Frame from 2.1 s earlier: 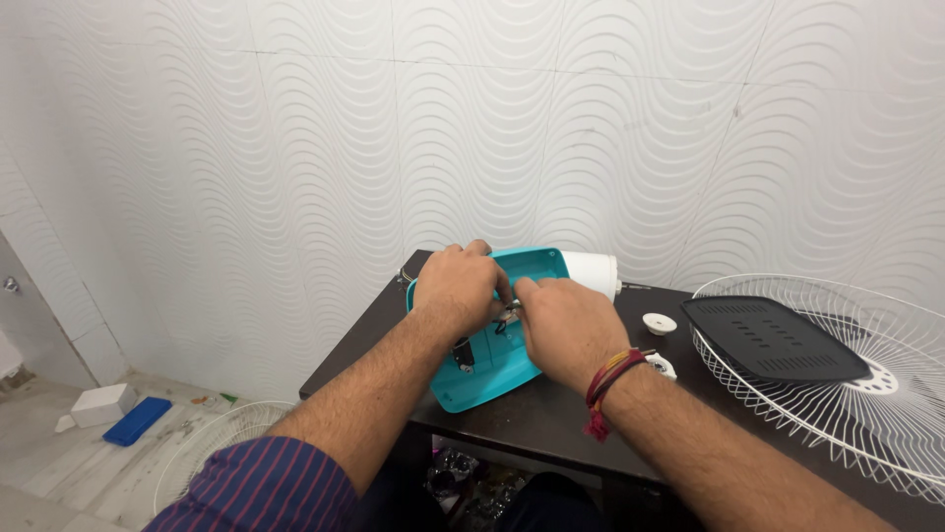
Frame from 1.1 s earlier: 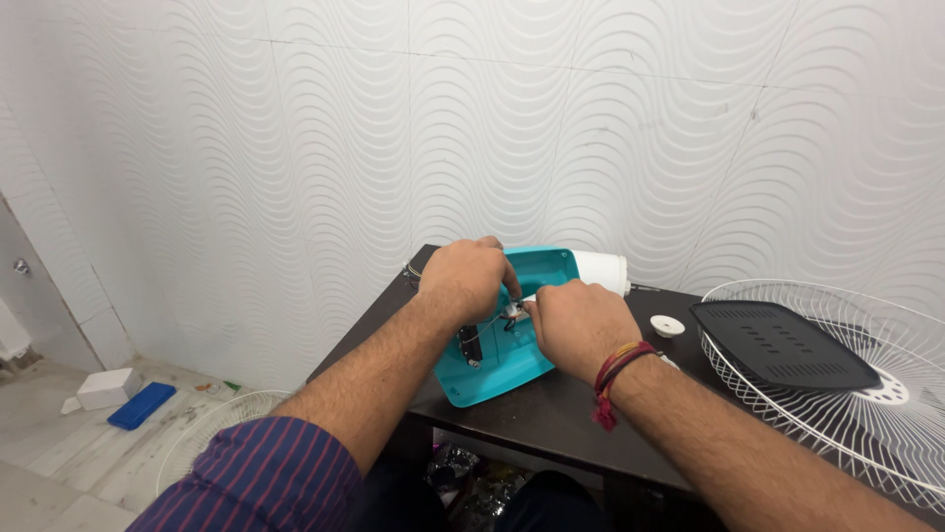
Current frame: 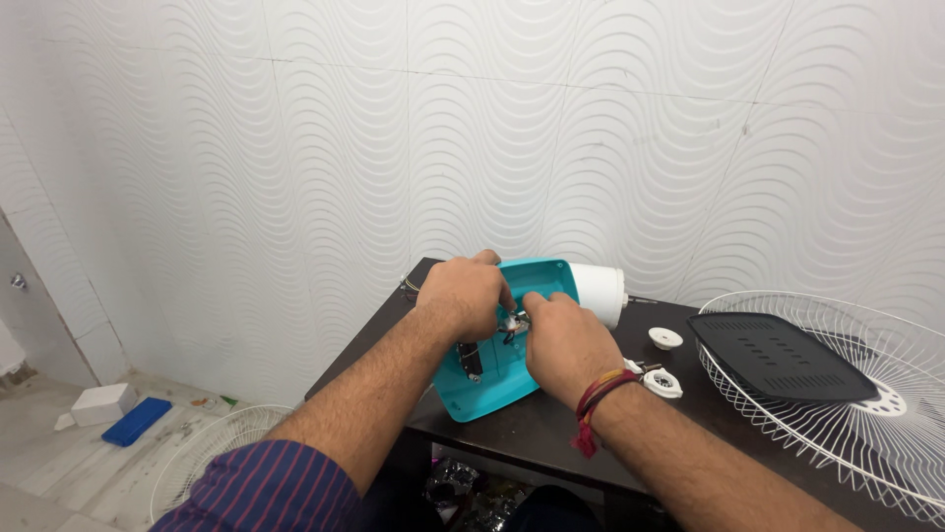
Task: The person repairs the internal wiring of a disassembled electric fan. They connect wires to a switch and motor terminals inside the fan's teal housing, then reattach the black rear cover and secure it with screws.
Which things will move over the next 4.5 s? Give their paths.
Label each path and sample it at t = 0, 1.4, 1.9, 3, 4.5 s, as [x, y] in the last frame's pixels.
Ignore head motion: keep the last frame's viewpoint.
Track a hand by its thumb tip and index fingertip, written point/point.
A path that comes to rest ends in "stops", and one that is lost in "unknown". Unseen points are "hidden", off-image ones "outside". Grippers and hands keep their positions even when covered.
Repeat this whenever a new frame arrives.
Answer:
right hand: [537, 323]/[532, 312] [527, 315]/[547, 324] [539, 320]/[538, 321] [536, 322]/[543, 315] [535, 325]/[534, 319]

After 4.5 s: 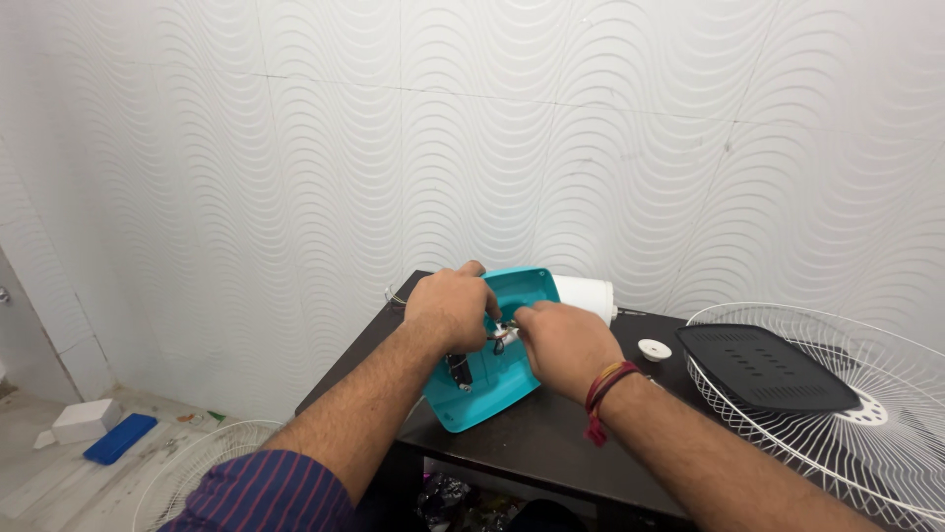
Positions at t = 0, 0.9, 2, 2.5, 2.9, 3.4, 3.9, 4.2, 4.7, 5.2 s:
teal fan base with white motor: [486, 347] [485, 348] [487, 346] [488, 346] [489, 348] [489, 347] [488, 347] [487, 347] [501, 346] [511, 339]
green-handled screwdriver: [511, 325] hidden [514, 323] [515, 324] [516, 325] [516, 324] [516, 323] [517, 324] [541, 325] [566, 368]
left hand: [469, 340]/[493, 324] [471, 339]/[496, 313] [474, 339]/[495, 321] [471, 339]/[494, 319] [471, 339]/[493, 320] [471, 338]/[492, 321] [472, 337]/[494, 324] [469, 338]/[494, 325] [485, 338]/[500, 323] [502, 327]/[505, 315]
right hand: [526, 334]/[525, 328] [528, 338]/[528, 336] [517, 319]/[528, 335] [531, 343]/[528, 337] [518, 323]/[525, 344] [528, 341]/[529, 335] [529, 342]/[528, 341] [524, 338]/[530, 345] [538, 323]/[540, 324] [566, 374]/[558, 377]

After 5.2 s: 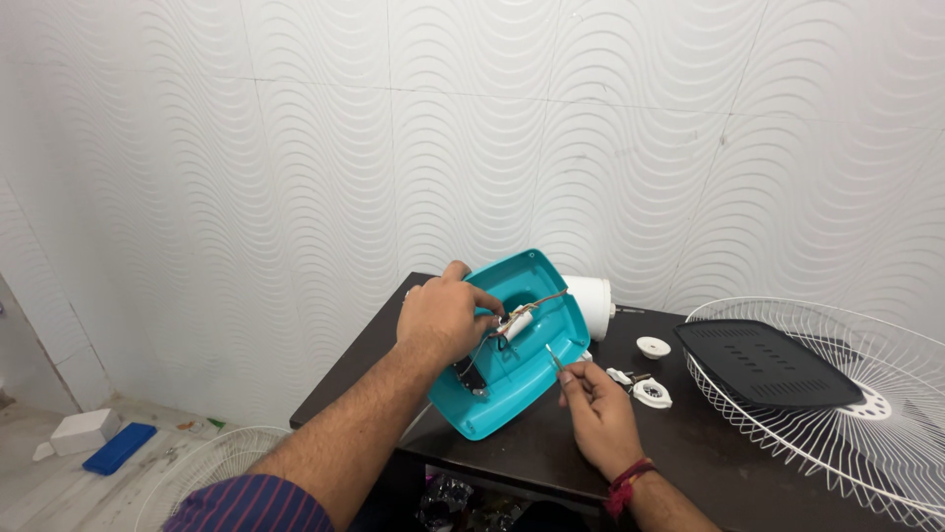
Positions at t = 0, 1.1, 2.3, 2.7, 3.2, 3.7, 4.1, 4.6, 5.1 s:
teal fan base with white motor: [505, 343] [501, 342] [487, 339] [487, 342] [485, 343] [485, 340] [489, 342] [498, 343] [497, 346]
green-handled screwdriver: [563, 369] [549, 388] [617, 409] stops
left hand: [495, 331]/[498, 318] [461, 362]/[454, 344] [447, 358]/[443, 343] [446, 361]/[444, 346] [445, 363]/[441, 345] [444, 361]/[441, 346] [447, 360]/[445, 343] [472, 334]/[436, 267] [463, 341]/[449, 300]
right hand: [562, 376]/[555, 379] [547, 384]/[547, 384] [631, 383]/[619, 374] [612, 373]/[623, 377] [625, 372]/[622, 365] [624, 377]/[626, 375] [614, 361]/[619, 364] [485, 333]/[486, 330] [468, 328]/[467, 318]

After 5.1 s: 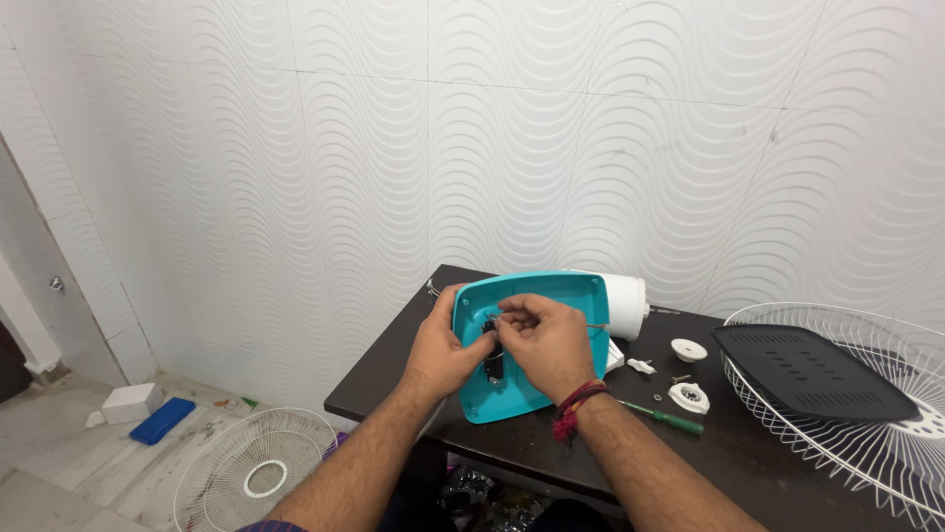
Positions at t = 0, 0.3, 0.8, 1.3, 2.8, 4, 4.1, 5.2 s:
green-handled screwdriver: [666, 418] [666, 418] [666, 418] [666, 418] [666, 418] [525, 334] stops
left hand: [494, 336]/[481, 294] [491, 334]/[479, 299] [493, 333]/[479, 300] [494, 337]/[476, 311] [493, 318]/[482, 308] stops
right hand: [500, 323]/[499, 312] [496, 324]/[495, 312] [496, 322]/[492, 313] [493, 324]/[492, 317] [497, 334]/[518, 326] [516, 339]/[524, 339] [518, 343]/[526, 342] [513, 343]/[521, 352]

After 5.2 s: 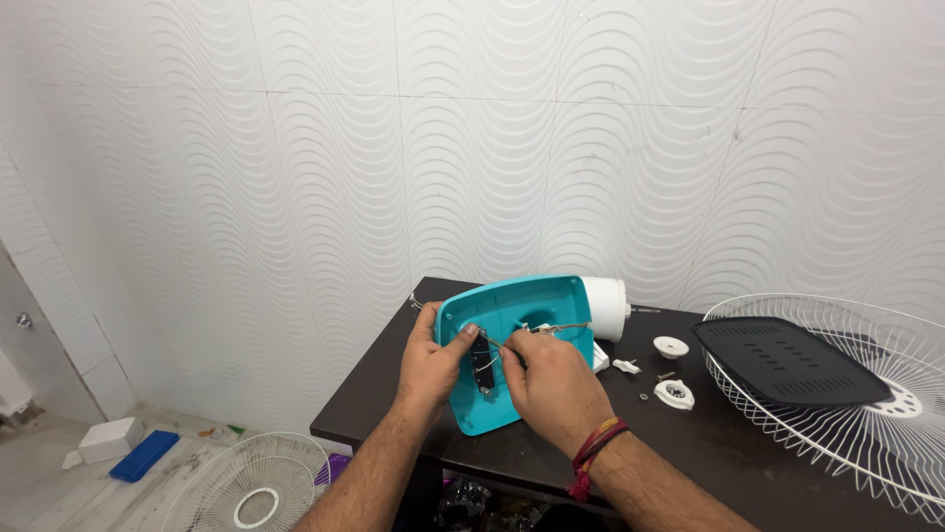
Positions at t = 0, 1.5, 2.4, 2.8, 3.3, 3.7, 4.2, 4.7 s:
right hand: [501, 352]/[509, 360] [501, 350]/[522, 345] [494, 346]/[510, 347] [504, 352]/[506, 343] [502, 354]/[518, 348] [497, 347]/[519, 355] [518, 360]/[517, 350] [513, 347]/[520, 341]

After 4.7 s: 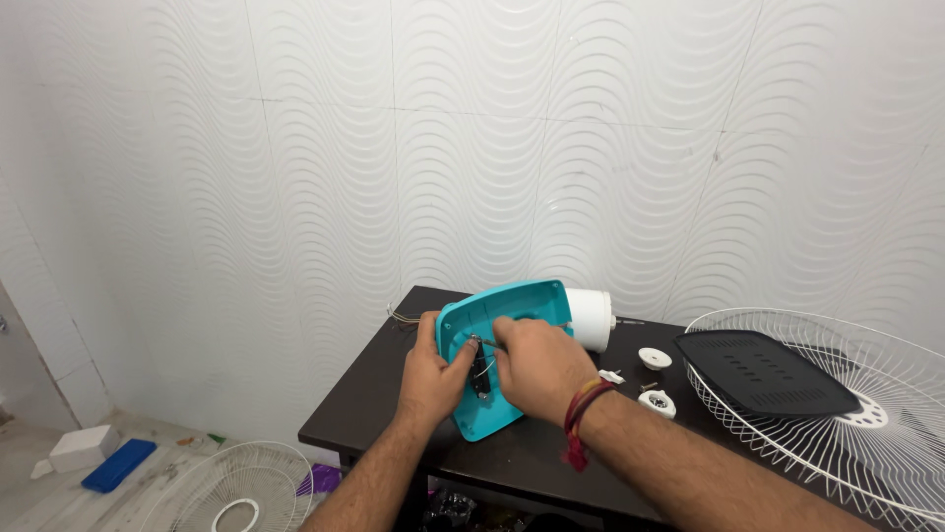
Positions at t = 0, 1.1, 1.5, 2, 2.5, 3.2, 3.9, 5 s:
teal fan base with white motor: [505, 355] [504, 338] [508, 341] [501, 359] [497, 359] [500, 370] stops
green-handled screwdriver: [495, 344] [487, 338] [490, 340] [485, 361] [475, 358] [483, 365] [481, 367] [488, 365]
left hand: [470, 342]/[455, 326] [460, 345]/[448, 325] [461, 322]/[446, 324] [469, 336]/[454, 313] [455, 337]/[454, 324] [446, 357]/[462, 321] [444, 364]/[458, 327] [446, 369]/[459, 333]
right hand: [501, 355]/[508, 349] [509, 355]/[507, 350] [501, 343]/[508, 354] [498, 370]/[497, 372] [488, 368]/[503, 377] [504, 375]/[507, 375] [505, 384]/[509, 381] [496, 358]/[502, 384]

